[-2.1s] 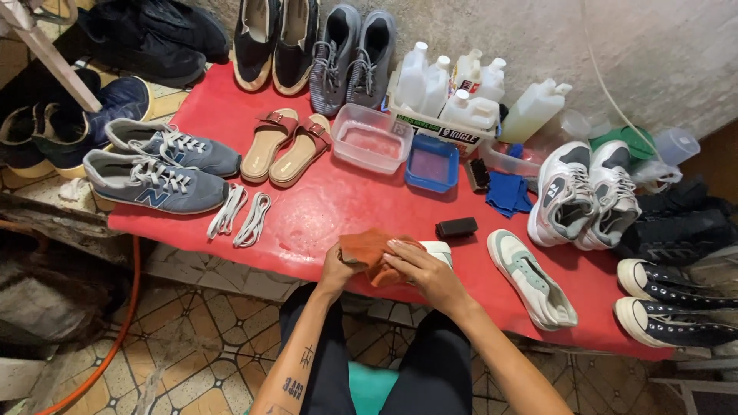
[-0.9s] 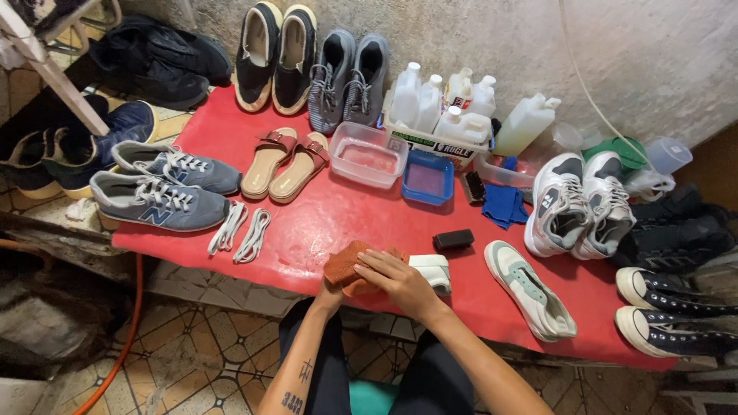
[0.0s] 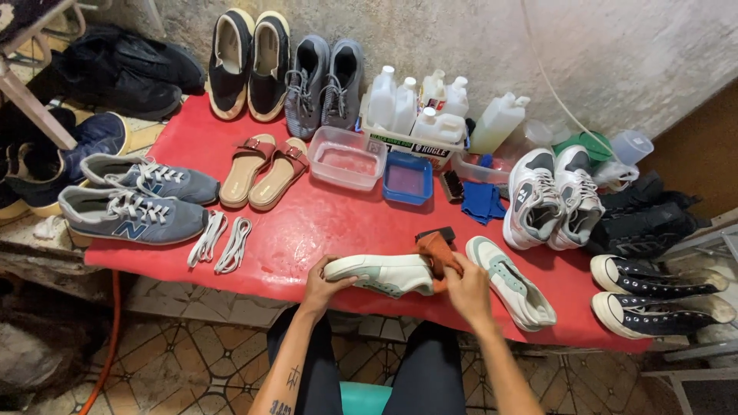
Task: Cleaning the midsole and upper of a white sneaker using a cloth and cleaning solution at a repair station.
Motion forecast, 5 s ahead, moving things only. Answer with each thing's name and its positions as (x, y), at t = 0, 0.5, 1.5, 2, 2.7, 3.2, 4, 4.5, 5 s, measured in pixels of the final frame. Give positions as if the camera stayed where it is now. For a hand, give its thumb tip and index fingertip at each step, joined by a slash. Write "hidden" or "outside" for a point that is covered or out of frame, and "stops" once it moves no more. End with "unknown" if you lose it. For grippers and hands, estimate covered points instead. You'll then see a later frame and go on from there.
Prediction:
white and mint sneaker: (383, 274) (379, 271) (379, 271) (381, 276) (384, 273) (398, 279) (392, 280) (380, 278) (391, 278)
orange cloth: (437, 255) (370, 263) (378, 279) (410, 213) (307, 229) stops
black shoe brush: (438, 234) (438, 234) (438, 234) (438, 234) (432, 237) (443, 241) (426, 252) (405, 259) (426, 249)
left hand: (359, 282)/(346, 260) (360, 281)/(345, 260) (357, 283)/(343, 263) (359, 283)/(344, 264) (358, 283)/(351, 264) (377, 283)/(375, 265) (388, 289)/(375, 271) (386, 289)/(380, 267) (389, 286)/(372, 273)
right hand: (444, 271)/(437, 257) (377, 272)/(366, 251) (399, 282)/(386, 265) (421, 212)/(419, 186) (426, 235)/(437, 220) (433, 241)/(441, 232) (404, 259)/(415, 237) (390, 267)/(402, 244) (409, 254)/(422, 238)

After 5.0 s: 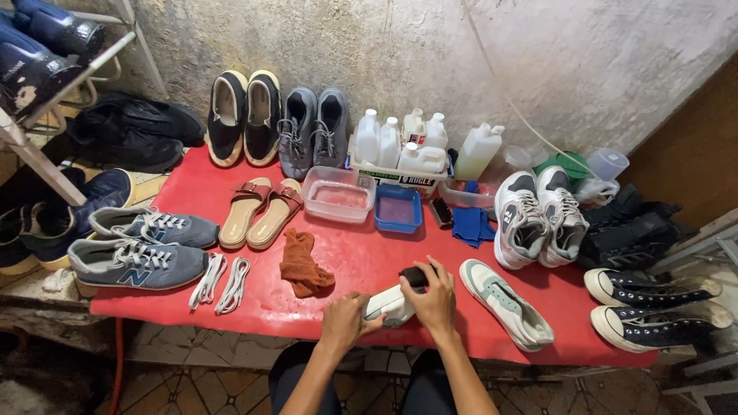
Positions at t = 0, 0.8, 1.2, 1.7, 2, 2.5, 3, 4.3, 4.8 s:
left hand: (385, 317)/(368, 304) (385, 296)/(365, 301) (342, 285)/(335, 235) (391, 312)/(365, 309) (383, 316)/(369, 303) stops
right hand: (401, 282)/(412, 266) (395, 290)/(407, 272) (396, 290)/(407, 274) (394, 296)/(407, 270) (397, 297)/(407, 273) (394, 292)/(403, 273) (402, 284)/(413, 269) (396, 291)/(407, 271) (410, 282)/(421, 267)

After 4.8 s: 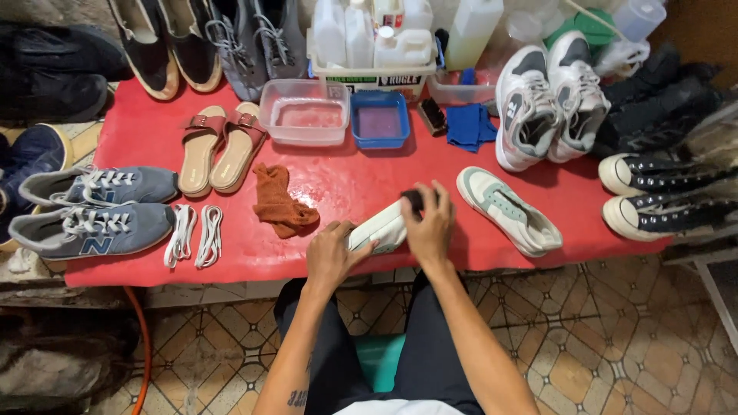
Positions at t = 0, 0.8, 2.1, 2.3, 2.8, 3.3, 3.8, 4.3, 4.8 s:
white and mint sneaker: (379, 229) (377, 231) (369, 235) (379, 228) (370, 235) (363, 236) (380, 229) (377, 231) (362, 239)
black shoe brush: (415, 201) (408, 201) (398, 210) (412, 190) (397, 208) (387, 211) (414, 198) (407, 199) (384, 209)
right hand: (398, 206)/(409, 187) (389, 210)/(394, 186) (386, 211)/(389, 190) (392, 198)/(398, 178) (382, 219)/(383, 196) (376, 216)/(376, 197) (396, 206)/(403, 185) (392, 208)/(395, 187) (373, 212)/(371, 194)

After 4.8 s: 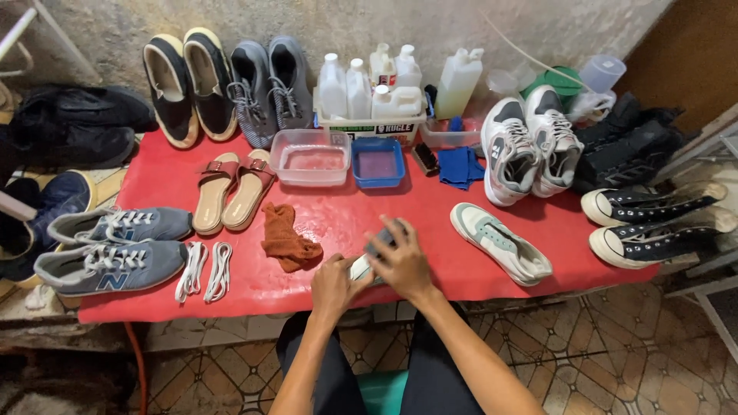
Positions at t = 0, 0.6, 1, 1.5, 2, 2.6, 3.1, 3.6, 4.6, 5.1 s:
white and mint sneaker: (363, 271) (384, 258) (385, 258) (387, 262) (376, 266) (384, 260) (392, 258) (384, 262) (378, 265) (378, 260)
orange cloth: (288, 239) (288, 239) (288, 239) (288, 239) (288, 239) (288, 239) (284, 237) (376, 209) (401, 237) (382, 262)
black shoe brush: (384, 241) (437, 217) (440, 222) (425, 230) (402, 233) (438, 233) (424, 223) stops
left hand: (377, 274)/(362, 262) (376, 276)/(362, 263) (376, 277)/(362, 263) (375, 283)/(361, 265) (379, 281)/(364, 263) (376, 280)/(362, 264) (376, 285)/(353, 280) (375, 279)/(361, 258) (378, 278)/(363, 263) (375, 280)/(359, 266)
right hand: (373, 245)/(371, 228) (460, 203)/(441, 202) (460, 209)/(441, 208) (418, 228)/(421, 216) (383, 242)/(389, 219) (421, 233)/(433, 222) (289, 257)/(299, 236) (401, 187)/(396, 184) (397, 249)/(398, 242) (394, 254)/(394, 255)

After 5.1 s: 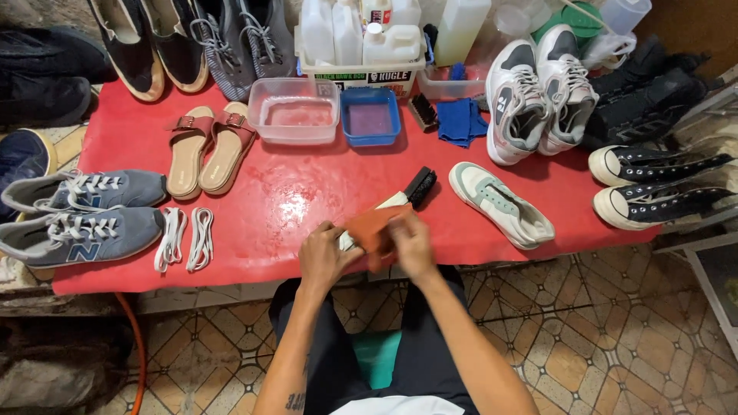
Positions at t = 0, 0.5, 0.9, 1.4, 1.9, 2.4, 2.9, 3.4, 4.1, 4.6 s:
white and mint sneaker: (371, 226) (376, 226) (362, 231) (377, 226) (370, 234) (366, 234) (374, 234) (359, 236) (372, 226) (363, 232)
orange cloth: (376, 228) (418, 192) (398, 219) (447, 230) (422, 211) (380, 228) (434, 214) (396, 211) (462, 218) (436, 222)
right hand: (388, 221)/(389, 221) (414, 202)/(414, 194) (373, 238)/(366, 222) (477, 210)/(465, 207) (393, 221)/(398, 209) (398, 223)/(387, 230) (449, 210)/(440, 215) (370, 237)/(370, 228) (506, 203)/(484, 209) (391, 223)/(388, 214)

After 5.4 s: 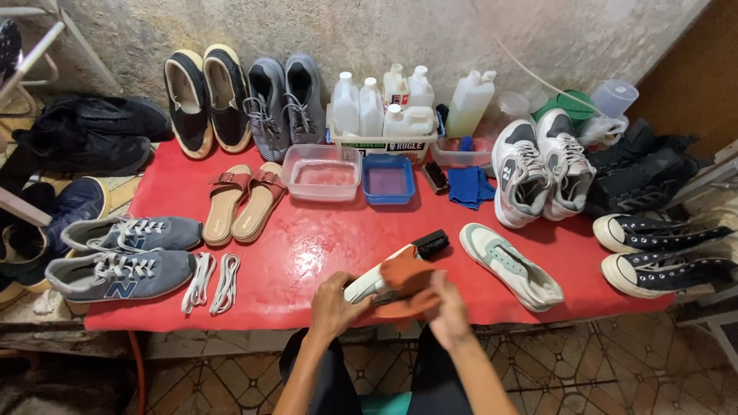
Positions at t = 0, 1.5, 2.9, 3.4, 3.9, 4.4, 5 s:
white and mint sneaker: (371, 285) (370, 281) (400, 310) (355, 312) (317, 331) (317, 332) (352, 293)
orange cloth: (408, 285) (412, 293) (431, 297) (420, 313) (360, 240) (280, 263) (280, 263)
left hand: (373, 295)/(356, 283) (371, 294)/(355, 281) (396, 343)/(377, 290) (351, 325)/(341, 303) (320, 396)/(303, 373) (321, 335)/(309, 298) (317, 292)/(321, 259)
right hand: (438, 273)/(419, 279) (445, 289)/(429, 294) (400, 324)/(419, 303) (435, 304)/(434, 290) (372, 222)/(352, 210) (333, 303)/(317, 264) (349, 325)/(369, 273)

